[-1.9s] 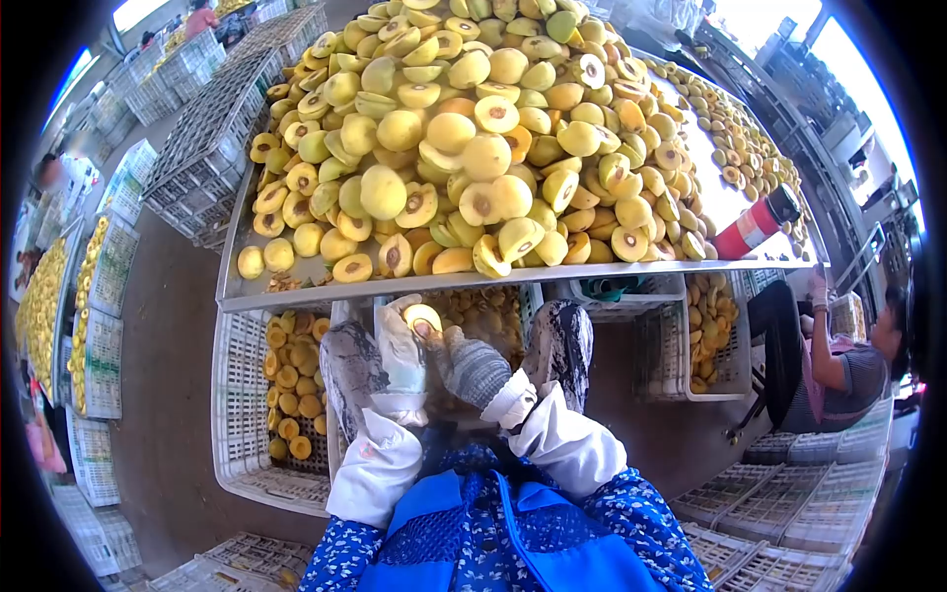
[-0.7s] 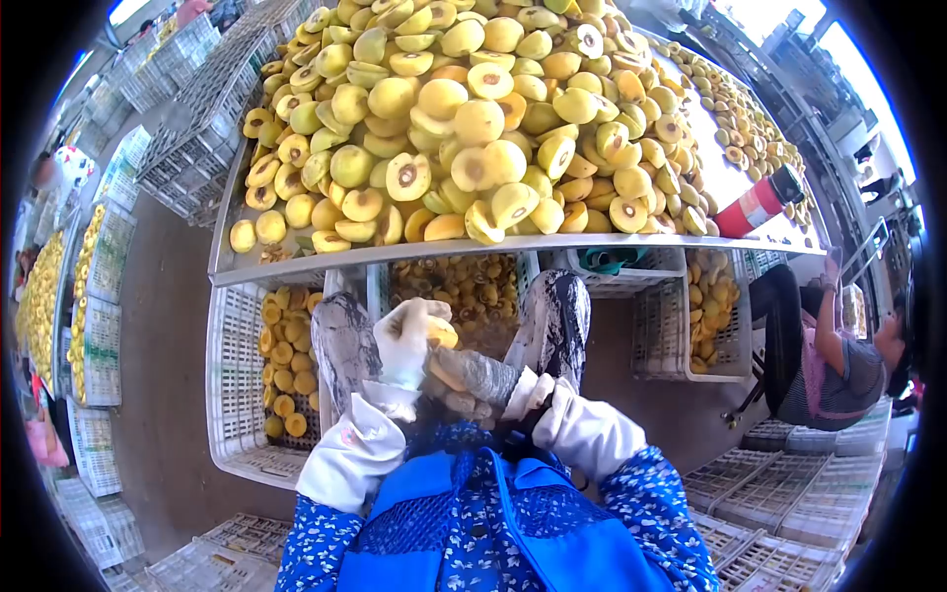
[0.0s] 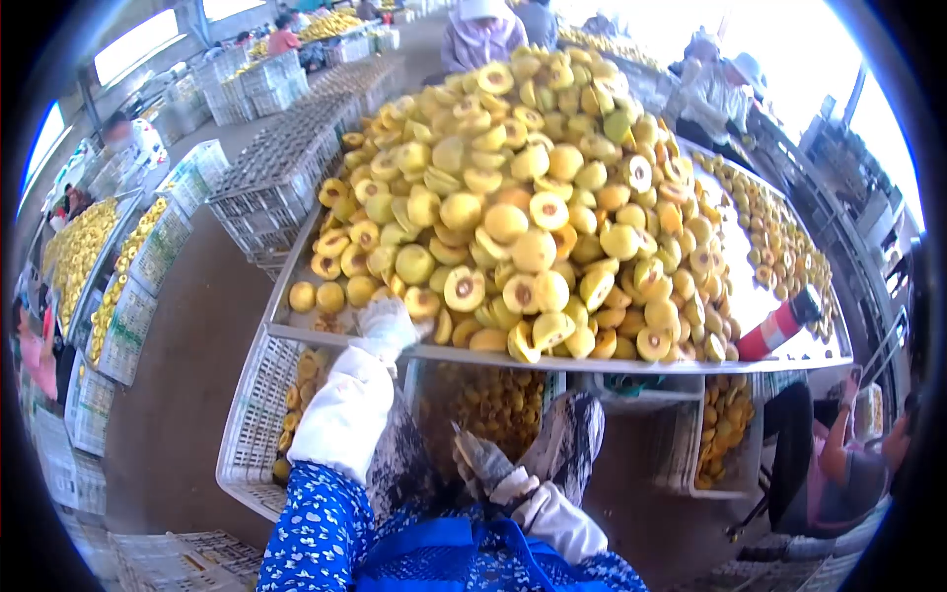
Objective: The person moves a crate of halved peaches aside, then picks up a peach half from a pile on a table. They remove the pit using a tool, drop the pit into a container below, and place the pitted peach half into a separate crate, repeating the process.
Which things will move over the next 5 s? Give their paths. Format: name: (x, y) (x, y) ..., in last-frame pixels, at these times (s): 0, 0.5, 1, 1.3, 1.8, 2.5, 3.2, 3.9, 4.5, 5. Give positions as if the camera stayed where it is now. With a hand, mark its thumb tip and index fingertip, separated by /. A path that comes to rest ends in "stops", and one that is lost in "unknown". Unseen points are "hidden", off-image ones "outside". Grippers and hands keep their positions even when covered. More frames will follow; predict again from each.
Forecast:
metal pitting tool: (463, 441) (474, 441) (447, 387) (448, 405) (457, 409) (461, 423) (458, 437) (478, 432) (466, 391) (473, 413)
yellow peach half: (382, 300) (405, 310) (434, 378) (440, 389) (451, 393) (455, 409) (402, 412) hidden hidden hidden
yellow peach half: (422, 303) (422, 303) (422, 303) (422, 303) (422, 303) (422, 303) (422, 303) (410, 314) (462, 380) (474, 399)
left hand: (430, 324)/(396, 303) (424, 319)/(405, 292) (405, 358)/(432, 359) (409, 373)/(435, 372) (414, 369)/(446, 375) (431, 376)/(455, 390) (386, 378)/(393, 378) (404, 303)/(403, 298) (443, 368)/(450, 361) (443, 365)/(468, 380)
right hand: (464, 436)/(460, 458) (466, 436)/(463, 437) (455, 401)/(467, 401) (451, 415)/(465, 412) (459, 417)/(466, 417) (456, 431)/(462, 432) (479, 423)/(457, 447) (473, 422)/(465, 423) (467, 398)/(479, 401) (472, 417)/(470, 426)

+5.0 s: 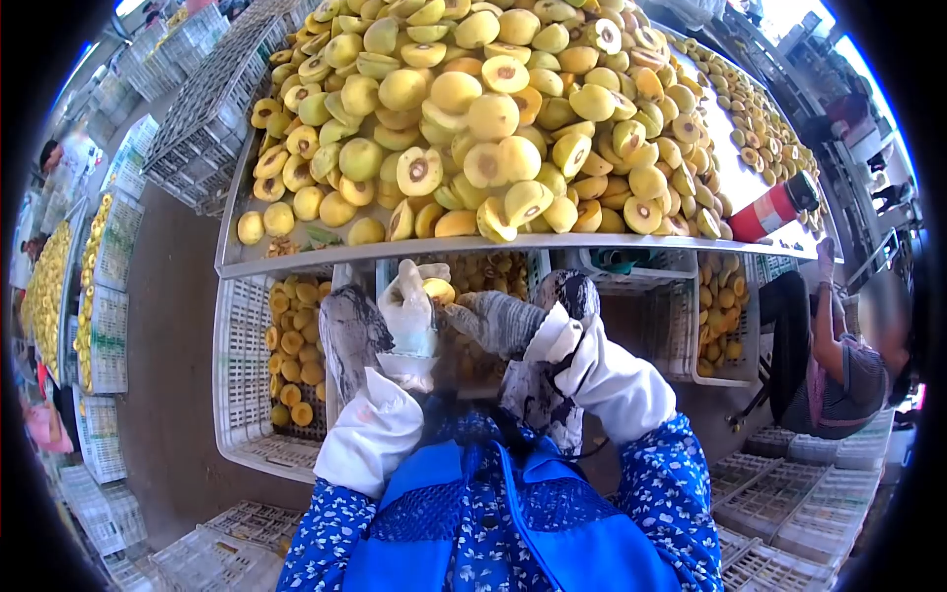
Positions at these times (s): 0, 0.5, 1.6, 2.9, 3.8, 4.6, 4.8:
metal pitting tool: (450, 311) (464, 325) (421, 274) (449, 324) (457, 328) (426, 284) (427, 289)
yellow peach half: (367, 232) (367, 232) (379, 265) hidden hidden hidden hidden
yellow peach half: (360, 158) (360, 158) (360, 158) (360, 158) (364, 214) (411, 276) (415, 279)
left hand: (404, 260)/(437, 273) (304, 264)/(296, 263) (396, 248)/(399, 234) (367, 192)/(339, 177) (369, 205)/(351, 196) (420, 267)/(408, 254) (422, 268)/(408, 260)
right hand: (448, 315)/(448, 327) (461, 310)/(453, 336) (430, 288)/(443, 290) (445, 317)/(446, 346) (455, 327)/(445, 329) (433, 297)/(449, 294) (428, 296)/(450, 299)

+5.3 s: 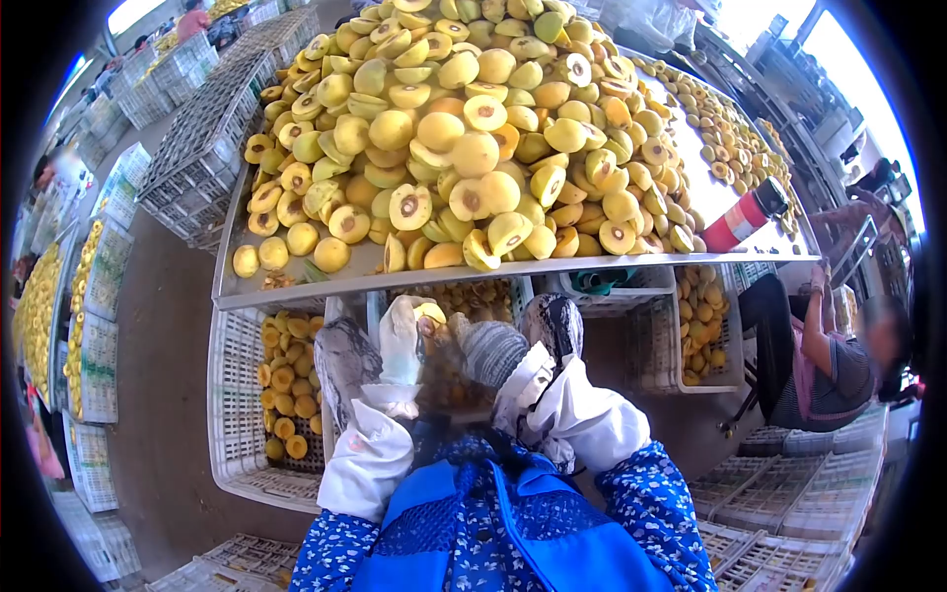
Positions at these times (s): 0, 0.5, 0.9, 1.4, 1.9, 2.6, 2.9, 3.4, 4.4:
metal pitting tool: (442, 333) (436, 368) (433, 364) (440, 357) (420, 308) (429, 327) (434, 340) (445, 353) (448, 383)
yellow peach half: (429, 315) (427, 336) (387, 342) hidden hidden hidden hidden hidden hidden
yellow peach half: (331, 255) (331, 255) (331, 255) (302, 235) (376, 288) (429, 308) (432, 316) (429, 333) hidden
left hand: (413, 303)/(431, 310) (420, 318)/(429, 321) (353, 312)/(378, 320) (349, 257)/(321, 231) (363, 301)/(357, 276) (404, 291)/(427, 294) (420, 305)/(434, 310) (403, 313)/(424, 321) (254, 287)/(233, 281)
right hand: (441, 337)/(463, 333) (432, 368)/(417, 371) (440, 343)/(426, 367) (438, 348)/(435, 371) (433, 328)/(431, 327) (437, 343)/(438, 324) (436, 346)/(456, 345) (437, 365)/(425, 365) (441, 399)/(438, 387)

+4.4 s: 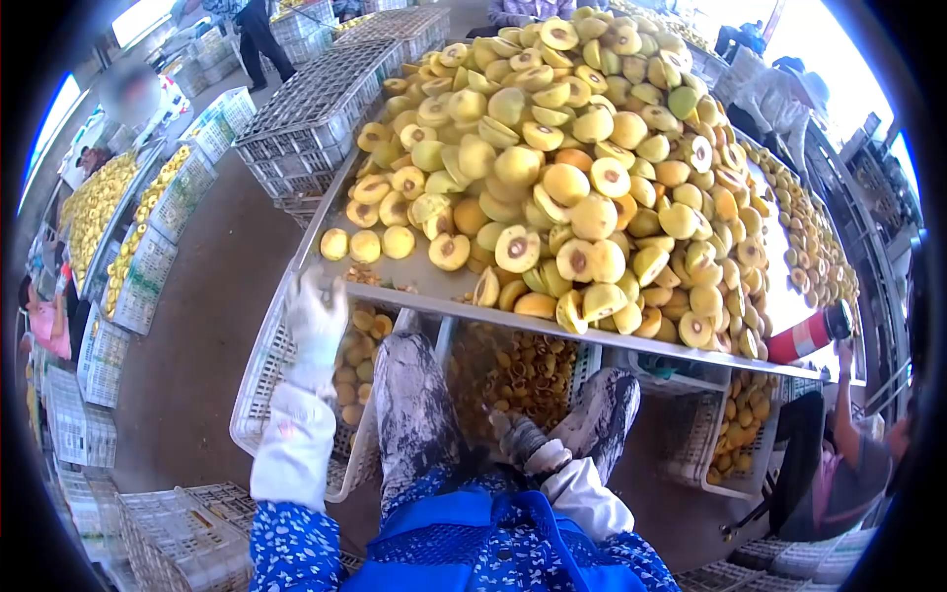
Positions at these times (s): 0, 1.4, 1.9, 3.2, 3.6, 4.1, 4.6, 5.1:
metal pitting tool: (497, 422) (501, 362) (511, 381) (514, 400) (524, 395) (494, 378) (480, 395) (515, 358)
yellow peach half: (364, 246) (511, 347) (512, 372) (521, 385) (479, 376) (375, 378) hidden hidden
yellow peach half: (334, 244) (334, 244) (334, 244) (334, 244) (334, 244) (334, 244) (338, 232) (456, 292)
left hand: (344, 279)/(322, 266) (518, 349)/(494, 327) (501, 344)/(511, 337) (513, 358)/(521, 367) (456, 341)/(480, 349) (360, 351)/(360, 345) (355, 258)/(344, 232) (432, 273)/(464, 270)
right hand: (486, 435)/(486, 422) (504, 373)/(519, 373) (527, 406)/(535, 379) (512, 408)/(499, 414) (502, 404)/(512, 392) (472, 410)/(477, 398) (463, 408)/(486, 399) (516, 376)/(523, 372)

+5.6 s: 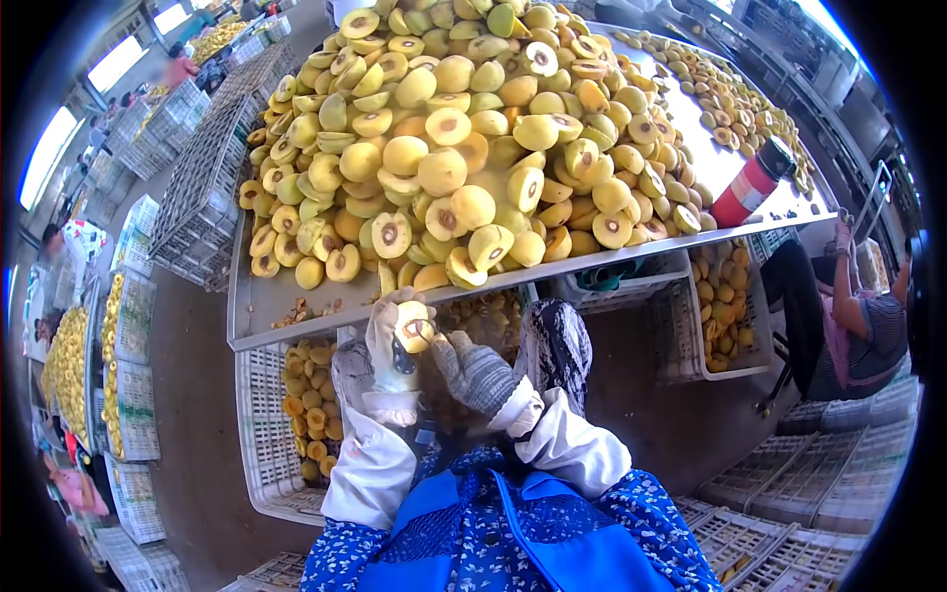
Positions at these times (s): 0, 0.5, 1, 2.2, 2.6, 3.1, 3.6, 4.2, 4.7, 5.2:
metal pitting tool: (431, 336) (427, 356) (435, 344) (443, 366) (437, 369) (431, 372) (425, 375) (432, 384) (409, 337) (406, 347)
yellow peach half: (414, 329) (418, 345) (420, 336) (432, 345) (429, 342) (436, 361) hidden hidden hidden hidden
yellow peach half: (343, 263) (343, 263) (343, 263) (343, 263) (343, 263) (343, 263) (343, 263) (342, 249) (349, 307) (396, 334)
left hand: (388, 305)/(408, 296) (403, 330)/(404, 319) (403, 328)/(410, 312) (398, 321)/(413, 321) (405, 322)/(420, 324) (436, 347)/(445, 355) (297, 253)/(263, 210) (345, 249)/(312, 232) (330, 306)/(346, 301) (362, 325)/(375, 319)
right hand: (442, 350)/(448, 344) (436, 375)/(430, 358) (439, 351)/(451, 347) (435, 367)/(451, 366) (436, 381)/(430, 373) (452, 376)/(446, 393) (430, 370)/(432, 396) (429, 379)/(436, 402) (419, 349)/(423, 346) (405, 358)/(415, 348)

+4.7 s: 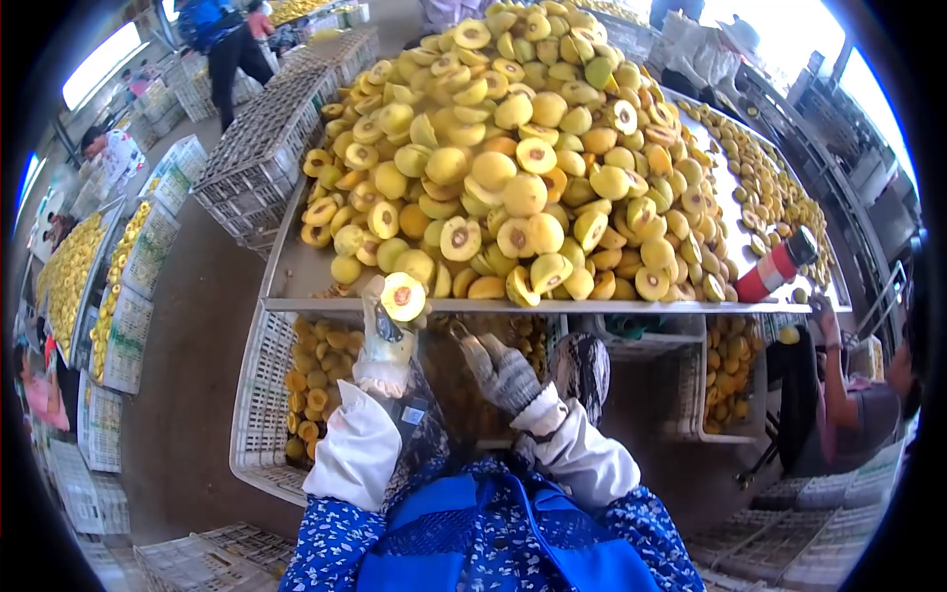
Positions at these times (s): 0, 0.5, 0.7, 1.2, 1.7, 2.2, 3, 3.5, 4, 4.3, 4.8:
metal pitting tool: (463, 336) (454, 345) (455, 345) (477, 380) (476, 376) (448, 345) (460, 363) (458, 365) (457, 366) (462, 366) (481, 383)
yellow peach half: (402, 296) (442, 333) (446, 332) (446, 343) hidden hidden hidden hidden hidden hidden hidden
yellow peach half: (413, 268) (413, 268) (413, 268) (413, 268) (422, 267) (426, 331) (453, 348) (456, 347) (454, 350) (458, 350) (478, 363)
left hand: (398, 287)/(412, 288) (425, 314)/(436, 312) (425, 308)/(440, 312) (426, 315)/(441, 319) (422, 288)/(432, 255) (429, 337)/(409, 314) (443, 337)/(443, 330) (449, 342)/(444, 330) (456, 348)/(446, 330) (455, 342)/(451, 331) (475, 346)/(487, 338)
right hand: (471, 350)/(472, 348) (453, 355)/(460, 349) (457, 353)/(463, 357) (479, 361)/(456, 377) (483, 367)/(474, 392) (458, 360)/(459, 356) (466, 378)/(463, 365) (464, 374)/(461, 365) (459, 376)/(458, 365) (466, 370)/(456, 370) (496, 372)/(483, 390)

